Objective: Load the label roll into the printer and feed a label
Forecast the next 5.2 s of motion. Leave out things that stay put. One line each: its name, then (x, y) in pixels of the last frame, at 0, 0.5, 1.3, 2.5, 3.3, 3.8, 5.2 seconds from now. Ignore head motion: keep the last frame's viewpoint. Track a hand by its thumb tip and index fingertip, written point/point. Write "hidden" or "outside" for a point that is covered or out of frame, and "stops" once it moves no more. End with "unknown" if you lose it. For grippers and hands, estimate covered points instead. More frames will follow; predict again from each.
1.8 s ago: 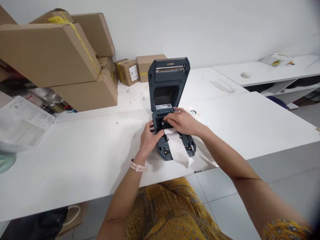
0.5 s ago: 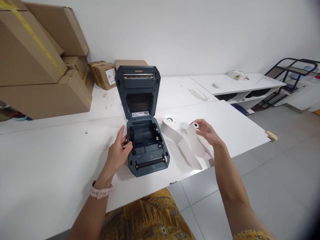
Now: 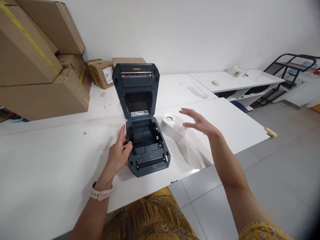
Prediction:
dark grey label printer with hinged lid: (143, 127) (143, 127) (140, 123) (141, 126) (141, 126) (144, 127) (146, 138)
thick white label roll: (169, 123) (169, 113) (143, 137) (145, 135) stops
left hand: (131, 142)/(122, 126) (132, 143)/(124, 126) (131, 143)/(125, 127) (158, 161)/(159, 146) (165, 184)/(163, 165) (158, 198)/(163, 184) (148, 190)/(144, 200)
right hand: (183, 125)/(180, 110) (178, 120)/(165, 109) (138, 152)/(137, 134) (139, 183)/(141, 163) (184, 138)/(175, 130) (169, 97)/(152, 100) (164, 154)/(167, 132)

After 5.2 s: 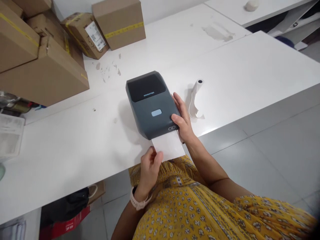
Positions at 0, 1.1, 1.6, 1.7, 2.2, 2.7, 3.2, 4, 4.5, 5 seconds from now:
dark grey label printer with hinged lid: (151, 105) (150, 105) (151, 105) (153, 107) (149, 91) (144, 88) (145, 90) stops
thin white paper roll with black core: (198, 87) (198, 87) (198, 87) (198, 87) (198, 87) (198, 87) (198, 87) (198, 87) (198, 87) (162, 88)
thick white label roll: (149, 102) (149, 102) (149, 102) (149, 102) (149, 102) (149, 102) (148, 102) (175, 79) (174, 83) (174, 83)
left hand: (159, 150)/(158, 158) (139, 137)/(130, 124) (158, 135)/(133, 119) (158, 134)/(132, 118) (112, 102)/(117, 93) (137, 106)/(132, 101) (138, 112)/(134, 100) stops
right hand: (172, 116)/(173, 94) (153, 127)/(154, 115) (167, 124)/(162, 112) (176, 122)/(174, 106) (166, 73)/(159, 35) outside (145, 112)/(137, 98) (173, 85)/(167, 65) (201, 83)/(197, 67) (164, 91)/(155, 86)

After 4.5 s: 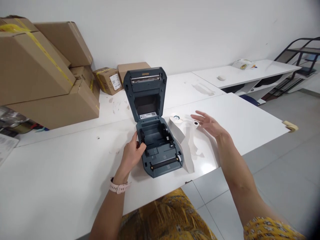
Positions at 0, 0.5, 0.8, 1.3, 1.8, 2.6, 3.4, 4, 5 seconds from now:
dark grey label printer with hinged lid: (151, 125) (152, 126) (151, 127) (151, 126) (152, 126) (151, 125) (159, 142) stops
thin white paper roll with black core: (194, 127) (171, 128) (156, 143) (154, 144) (156, 145) (156, 145) hidden hidden hidden
left hand: (142, 143)/(142, 132) (143, 144)/(142, 131) (143, 144)/(142, 132) (144, 144)/(142, 131) (149, 140)/(143, 129) (181, 191)/(177, 170) (150, 160)/(141, 144) (150, 177)/(147, 175) (141, 160)/(148, 170)
right hand: (198, 124)/(193, 111) (171, 132)/(163, 125) (149, 146)/(148, 140) (161, 161)/(153, 154) (164, 173)/(156, 164) (162, 64)/(153, 64) (172, 151)/(173, 131) (175, 151)/(178, 130) (164, 162)/(162, 154)

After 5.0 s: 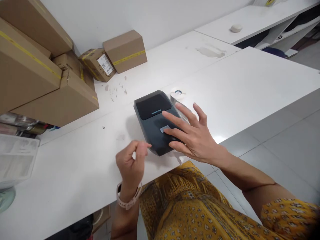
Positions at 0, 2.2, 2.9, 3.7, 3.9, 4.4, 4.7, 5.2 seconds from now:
dark grey label printer with hinged lid: (158, 122) (150, 107) (152, 107) (152, 107) (148, 105) (148, 107) stops
thin white paper roll with black core: hidden (160, 119) (196, 106) (193, 109) stops
thick white label roll: (178, 96) (178, 96) (178, 96) (162, 95) (155, 115) stops
left hand: (143, 143)/(151, 150) (145, 126)/(130, 110) (145, 125)/(132, 112) (144, 126)/(133, 111) (144, 127)/(131, 111) (144, 127)/(132, 111) (144, 126)/(134, 113) (145, 124)/(136, 115)
right hand: (167, 141)/(164, 133) (166, 122)/(153, 119) (201, 106)/(191, 92) (161, 117)/(151, 102) (156, 128)/(148, 115) (163, 141)/(149, 128) (168, 152)/(155, 138) (168, 158)/(156, 142)

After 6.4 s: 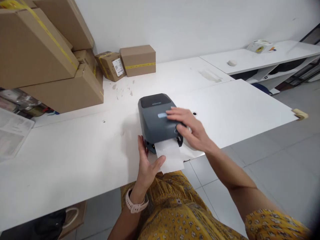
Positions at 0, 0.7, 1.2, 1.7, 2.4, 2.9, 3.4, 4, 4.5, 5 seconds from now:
dark grey label printer with hinged lid: (159, 120) (160, 123) (161, 122) (160, 124) (160, 122) (159, 123) (161, 122) (154, 108) stops
thick white label roll: (157, 119) (157, 119) (157, 119) (157, 119) (157, 119) (157, 119) (157, 119) (157, 119) (155, 119) (183, 102)
left hand: (161, 152)/(138, 134) (152, 140)/(137, 128) (154, 143)/(141, 130) (172, 162)/(171, 169) (144, 136)/(142, 127) (162, 151)/(140, 127) (159, 147)/(142, 125) (149, 124)/(140, 113) (145, 126)/(142, 115) (145, 126)/(141, 114)
right hand: (178, 123)/(166, 117) (176, 130)/(177, 116) (176, 132)/(177, 116) (176, 132)/(175, 117) (168, 137)/(165, 131) (165, 135)/(164, 135) (186, 132)/(179, 117) (161, 45)/(158, 32) (150, 128)/(146, 114) (189, 111)/(166, 86)

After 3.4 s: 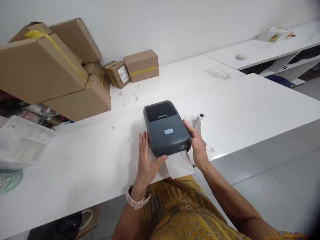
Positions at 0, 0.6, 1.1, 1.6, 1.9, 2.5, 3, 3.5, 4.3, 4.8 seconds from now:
dark grey label printer with hinged lid: (166, 127) (158, 113) stops
thin white paper roll with black core: (200, 120) (200, 120) (200, 120) (200, 120) (200, 120) (200, 120) (185, 113) (163, 131) stops
thick white label roll: hidden (162, 123) (160, 124) (186, 107) (189, 107) (183, 115) stops
left hand: (165, 153)/(147, 131) (154, 129)/(145, 118) (151, 131)/(147, 120) (150, 131)/(146, 119) (150, 131)/(146, 119) (151, 131)/(146, 119) (151, 131)/(146, 119) (155, 130)/(147, 118) stops
right hand: (192, 138)/(184, 122) (160, 54)/(157, 41) (155, 133)/(151, 119) (193, 116)/(169, 91) (190, 113)/(181, 95) (209, 115)/(202, 104) (189, 118)/(180, 114) (163, 132)/(154, 129) (166, 153)/(158, 138) (166, 164)/(158, 143)

